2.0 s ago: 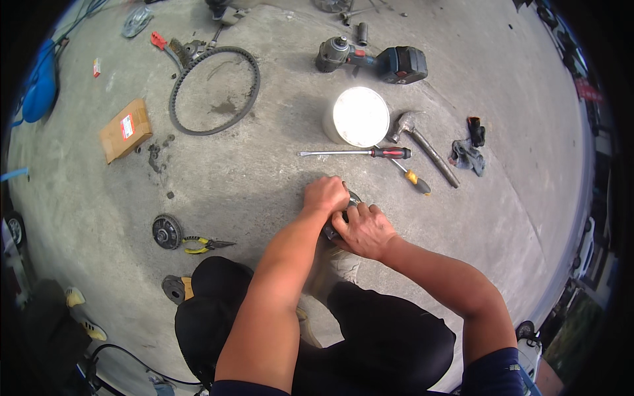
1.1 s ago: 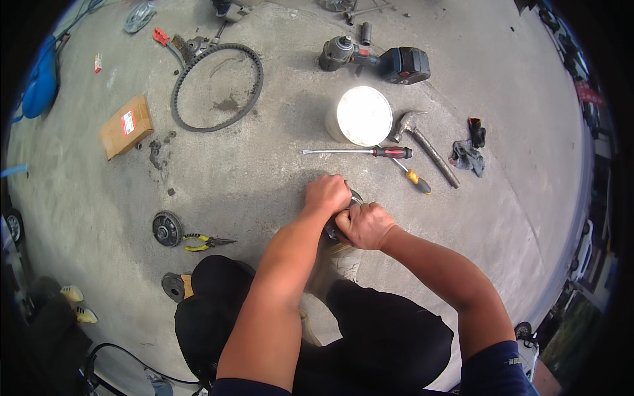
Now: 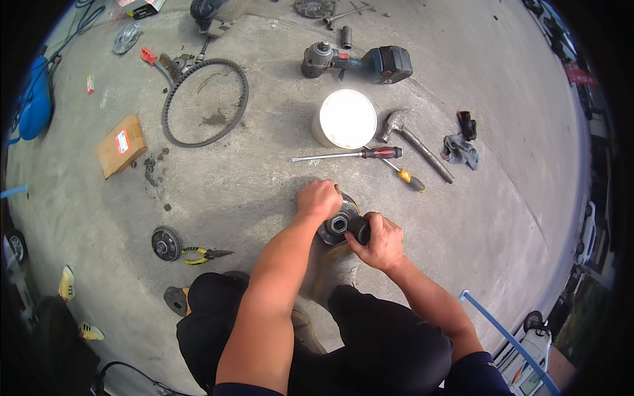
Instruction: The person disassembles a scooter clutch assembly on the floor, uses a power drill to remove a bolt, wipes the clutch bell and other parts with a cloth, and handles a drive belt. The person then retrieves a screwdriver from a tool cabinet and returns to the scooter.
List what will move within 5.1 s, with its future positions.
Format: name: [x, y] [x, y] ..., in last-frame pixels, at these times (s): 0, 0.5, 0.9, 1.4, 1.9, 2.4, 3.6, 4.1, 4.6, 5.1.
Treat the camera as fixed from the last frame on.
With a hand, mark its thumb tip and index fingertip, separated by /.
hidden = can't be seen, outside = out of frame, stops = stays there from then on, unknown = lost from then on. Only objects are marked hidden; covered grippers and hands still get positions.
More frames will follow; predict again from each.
large black socket: [360, 229] [353, 234] [338, 235] [338, 233] [346, 233] stops
cordless impact wrench: [355, 62] [355, 62] [355, 62] [355, 62] [351, 64] [384, 68] [397, 259] [393, 256] [391, 256] [387, 258]
right hand: [349, 236]/[368, 221] [345, 240]/[358, 223] [341, 243]/[339, 217] [342, 246]/[341, 217] [365, 69]/[361, 47] [380, 85]/[382, 60] [386, 269]/[386, 260] [387, 266]/[389, 244] [383, 264]/[387, 249] [378, 266]/[385, 249]

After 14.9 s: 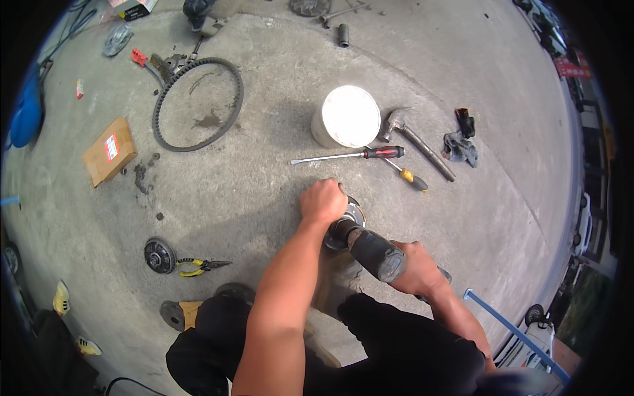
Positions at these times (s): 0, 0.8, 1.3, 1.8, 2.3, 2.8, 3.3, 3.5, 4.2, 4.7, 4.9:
round metal clutch pulley assembly: [345, 222] [337, 223] [338, 221] [338, 221] [338, 221] [338, 221] [337, 223] [335, 224] [342, 241] [319, 231] [313, 237]
large black socket: [347, 231] [424, 186] [432, 159] stops
cordless impact wrench: [388, 258] [443, 225] [431, 196] [423, 193] stops
left hand: [337, 188]/[333, 192] [332, 183]/[325, 184] [332, 234]/[333, 221] [332, 236]/[331, 235] [333, 258]/[331, 254] [286, 257]/[280, 243] [314, 246]/[294, 231] [328, 243]/[306, 230] [340, 275]/[296, 251] [327, 255]/[285, 236] [312, 238]/[296, 237]
right hand: [384, 268]/[389, 256] [435, 227]/[441, 215] [427, 205]/[437, 191] [412, 206]/[429, 195] [410, 205]/[428, 193] [425, 201]/[437, 182] [356, 233]/[359, 211] [353, 236]/[355, 217] [355, 260]/[358, 207] [340, 247]/[338, 203] [328, 239]/[326, 209]

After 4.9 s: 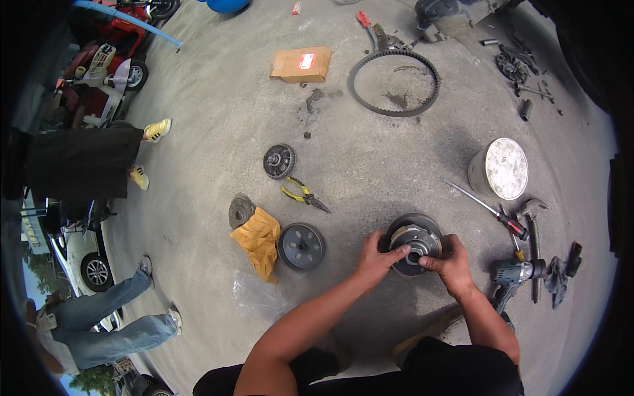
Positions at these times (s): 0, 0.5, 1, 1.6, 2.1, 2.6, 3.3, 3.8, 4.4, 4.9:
round metal clutch pulley assembly: [414, 245] [412, 247] [402, 262] stops
yellow-brown wrapping paper: [260, 241] [260, 241] [260, 241] [357, 179] [359, 106] [315, 117] [323, 130] [330, 143] [324, 157] [323, 158]
left hand: [409, 248]/[395, 240] [411, 240]/[392, 219] [321, 234]/[315, 212] [325, 187]/[360, 170] [363, 140]/[390, 102] [304, 144]/[318, 112] [317, 164]/[314, 131] [338, 164]/[352, 142] [313, 167]/[321, 148] [301, 151]/[316, 147]
right hand: [420, 261]/[435, 239] [430, 246]/[448, 218] [453, 232]/[465, 204] [374, 184]/[368, 139] [349, 62]/[348, 66] [315, 78]/[311, 75] [318, 131]/[307, 119] [329, 137]/[325, 135] [327, 190]/[324, 151] [316, 239]/[304, 215]

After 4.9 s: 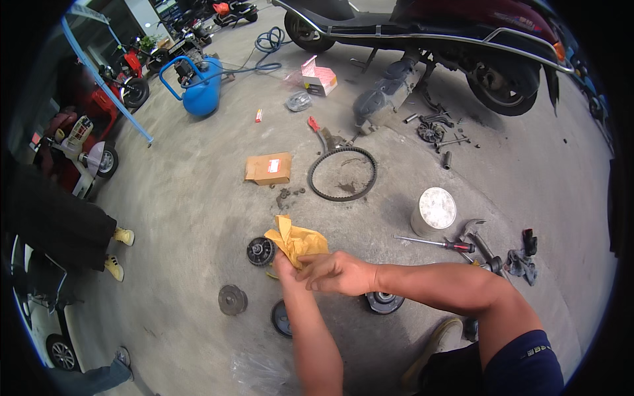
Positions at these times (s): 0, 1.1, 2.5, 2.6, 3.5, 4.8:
round metal clutch pulley assembly: [384, 301] [384, 301] [384, 301] [384, 301] [384, 301] [412, 288]
yellow-brown wrapping paper: [297, 243] [305, 231] [277, 244] [278, 247] [258, 261] [343, 268]
left hand: [283, 236]/[294, 232] [300, 238]/[303, 216] [272, 240]/[284, 221] [274, 241]/[287, 220] [252, 263]/[245, 254] [340, 268]/[334, 259]
right hand: [313, 292]/[297, 280] [294, 195]/[304, 174] [292, 261]/[287, 249] [289, 262]/[285, 249] [288, 329]/[262, 285] [425, 307]/[399, 286]

